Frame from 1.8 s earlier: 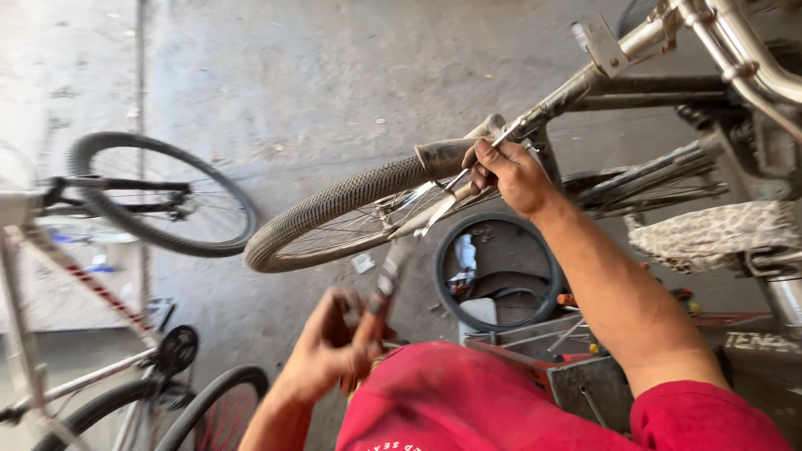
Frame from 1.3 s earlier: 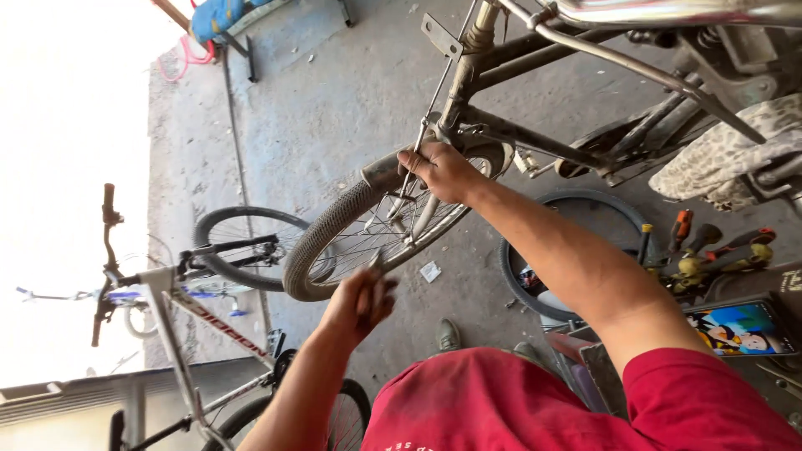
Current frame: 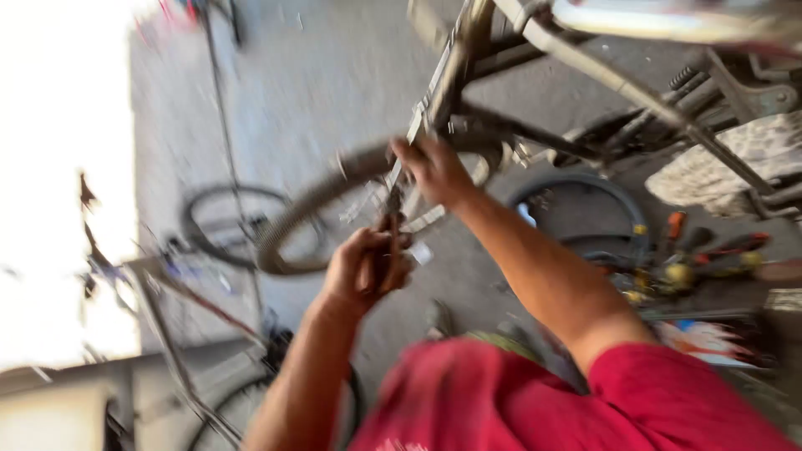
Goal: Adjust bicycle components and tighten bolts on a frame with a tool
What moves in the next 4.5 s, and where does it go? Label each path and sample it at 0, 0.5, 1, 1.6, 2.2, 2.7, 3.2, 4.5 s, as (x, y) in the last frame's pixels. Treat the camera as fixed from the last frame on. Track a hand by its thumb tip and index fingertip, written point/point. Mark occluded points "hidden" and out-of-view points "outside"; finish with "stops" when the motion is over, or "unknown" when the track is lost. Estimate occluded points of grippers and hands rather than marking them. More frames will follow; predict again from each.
orange-handled pliers: (387, 232) (390, 280) (395, 247) (314, 211) (294, 214) (429, 327) (663, 396) (601, 384)
metal brake stirrup with rod: (390, 185) (419, 189) (413, 177) (417, 184) (450, 269) (481, 406) outside (358, 129)
left hand: (385, 238)/(397, 223) (387, 279)/(401, 276) (391, 251)/(398, 243) (315, 223)/(325, 203) (281, 226)/(303, 217) (401, 341)/(415, 339) (646, 433)/(668, 406) (402, 81)/(423, 99)
right hand: (395, 143)/(411, 167) (441, 136)/(434, 153) (415, 127)/(434, 163) (429, 140)/(427, 163) (451, 261)/(445, 282) (496, 398)/(488, 400) outside (448, 139)/(457, 125)

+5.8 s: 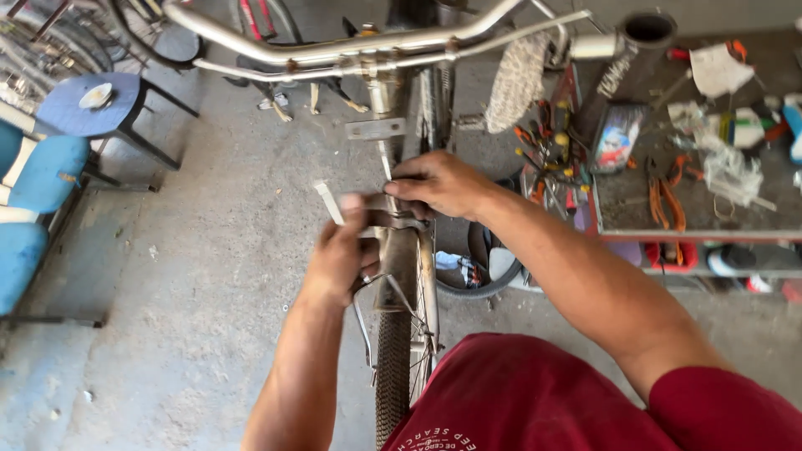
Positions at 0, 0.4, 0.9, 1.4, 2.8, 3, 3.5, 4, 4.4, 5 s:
metal brake stirrup with rod: (366, 276) (383, 286) (391, 255) (388, 261) (391, 269) (393, 271) (385, 270) (386, 268) (383, 267) (399, 273)
left hand: (359, 198)/(391, 221) (328, 235)/(370, 265) (381, 189)/(407, 222) (412, 217)/(415, 208) (386, 210)/(413, 231) (389, 209)/(414, 228) (383, 212)/(405, 222) (368, 218)/(389, 208) (346, 198)/(362, 188) (364, 195)/(370, 202)
right hand: (394, 188)/(391, 191) (390, 194)/(390, 198) (400, 196)/(392, 196) (407, 201)/(392, 186) (374, 197)/(375, 191) (363, 195)/(361, 187) (364, 189)/(363, 191) (363, 185)/(361, 190) (365, 199)/(362, 188) (402, 175)/(417, 171)

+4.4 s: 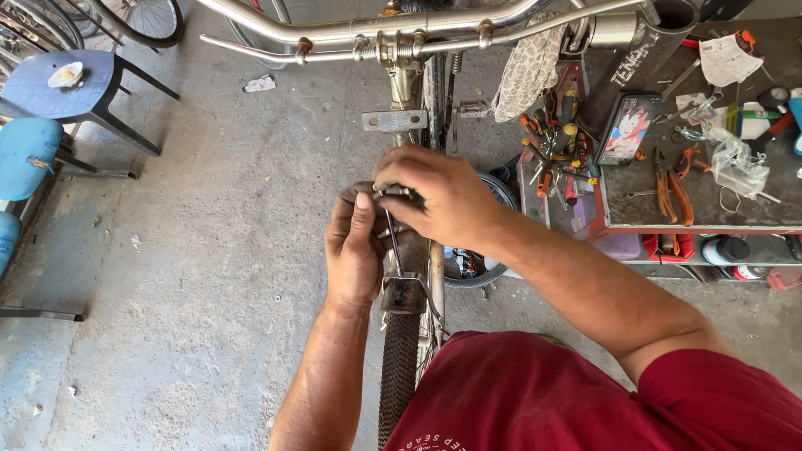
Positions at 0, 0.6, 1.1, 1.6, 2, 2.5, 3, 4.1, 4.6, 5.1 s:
metal brake stirrup with rod: (400, 271) (415, 275) (423, 266) (427, 285) (442, 284) (458, 282) (464, 295) (463, 302) (462, 305) (459, 308)
old roadster bicycle: (407, 140) (407, 140) (402, 141) (421, 160) (422, 142) (414, 157) stops
left hand: (359, 196)/(374, 185) (377, 192)/(383, 199) (364, 210)/(369, 212) (380, 223)/(387, 239) (411, 228)/(416, 234) (422, 227)/(426, 234) (419, 232)/(422, 241) (427, 233)/(416, 240) (419, 237)/(408, 237) (427, 248)/(417, 253)
right hand: (382, 198)/(380, 187) (417, 171)/(432, 166) (407, 184)/(419, 166) (432, 188)/(420, 199) (420, 190)/(422, 192) (420, 205)/(415, 206) (419, 208)/(411, 209) (438, 189)/(412, 191) (435, 216)/(413, 197) (431, 219)/(434, 209)

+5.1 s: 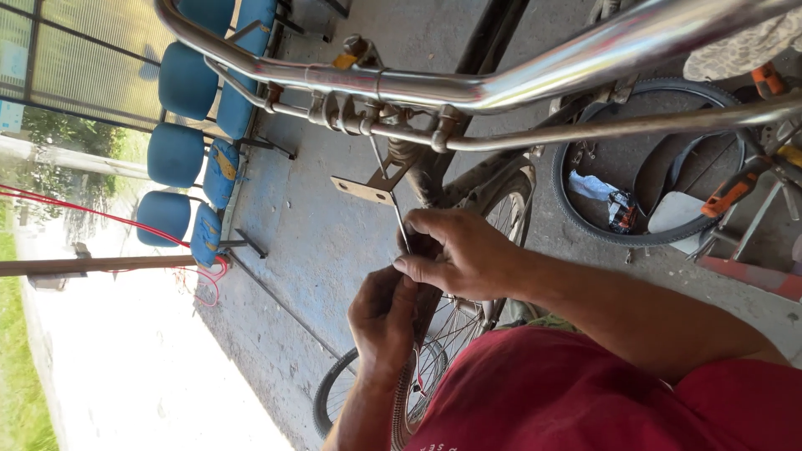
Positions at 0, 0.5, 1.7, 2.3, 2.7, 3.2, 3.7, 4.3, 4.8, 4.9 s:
metal brake stirrup with rod: (412, 348) (410, 341) (426, 347) (417, 345) (406, 339) (399, 321) (390, 318) (387, 312) (398, 311) (401, 309)
left hand: (410, 278)/(409, 273) (400, 294)/(414, 286) (401, 272)/(419, 261) (383, 258)/(406, 256) (384, 238)/(405, 253) (392, 265)/(410, 259) (390, 264)/(403, 276) (390, 258)/(413, 271) (363, 339)/(366, 318) (378, 351)/(375, 325)
right hand: (398, 269)/(407, 257) (412, 267)/(407, 259) (401, 248)/(399, 258) (429, 277)/(404, 258) (416, 382)/(429, 372) (418, 343)/(414, 356) (405, 336)/(410, 357) (406, 332)/(410, 350) (416, 336)/(426, 357) (408, 347)/(425, 359)

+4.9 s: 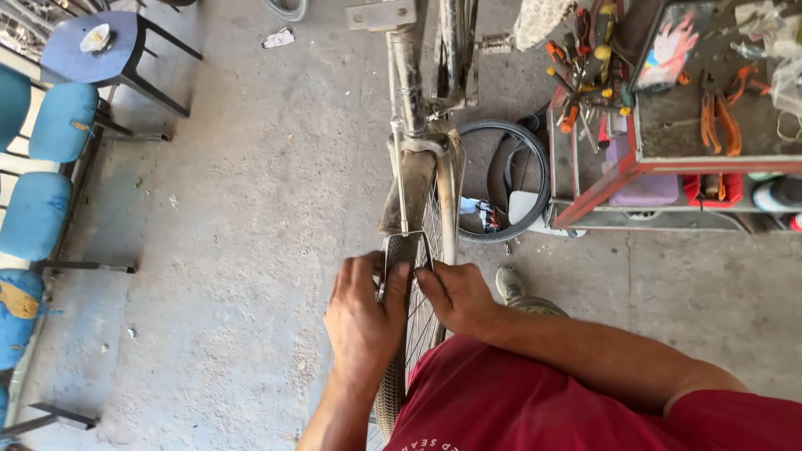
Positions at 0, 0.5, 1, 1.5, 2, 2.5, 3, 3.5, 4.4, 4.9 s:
metal brake stirrup with rod: (405, 231) (402, 231) (391, 224) (394, 204) (389, 186) (406, 153) (413, 145) (417, 147) (409, 145) (399, 147)
old roadster bicycle: (409, 75) (409, 75) (404, 62) (401, 62) (392, 57) (404, 59) stops
left hand: (403, 268)/(383, 258) (384, 235)/(384, 259) (378, 225)/(384, 249) (381, 201)/(366, 233) (351, 189)/(381, 210) (365, 163)/(392, 191) (395, 199)/(396, 189) (398, 198)/(397, 184) (392, 204)/(385, 181) (384, 57)/(363, 50)
right hand: (421, 276)/(437, 293) (416, 171)/(436, 174) (365, 115)/(376, 131) (370, 87)/(378, 123) (354, 73)/(367, 87) (387, 59)/(390, 76) (404, 121)/(414, 118) (442, 185)/(452, 158) (432, 207)/(445, 204) (423, 213)/(438, 204)

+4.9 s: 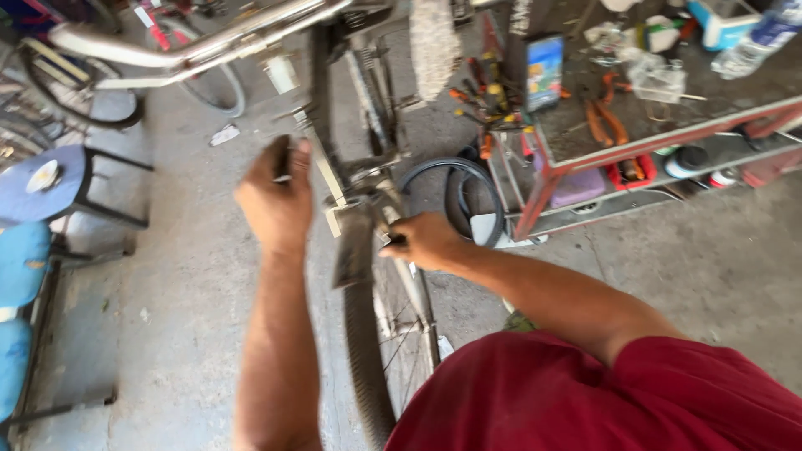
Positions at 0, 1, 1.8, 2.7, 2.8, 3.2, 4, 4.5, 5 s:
metal brake stirrup with rod: (345, 205) (347, 196) (352, 196) (345, 207) (347, 206) (349, 205) (359, 204) stops
left hand: (303, 138)/(286, 136) (314, 130)/(306, 136) (314, 119)/(309, 128) (357, 254)/(344, 244) (360, 253)/(346, 247) (372, 253)/(346, 256) (365, 254)/(350, 255) (368, 258)/(353, 246) (375, 257)/(361, 246)
right hand: (381, 258)/(394, 247) (390, 248)/(391, 241) (393, 244)/(396, 240) (387, 247)/(395, 242) (388, 247)/(396, 242) (377, 247)/(400, 244) (377, 255)/(372, 245) (396, 249)/(384, 240) (386, 250)/(380, 228)

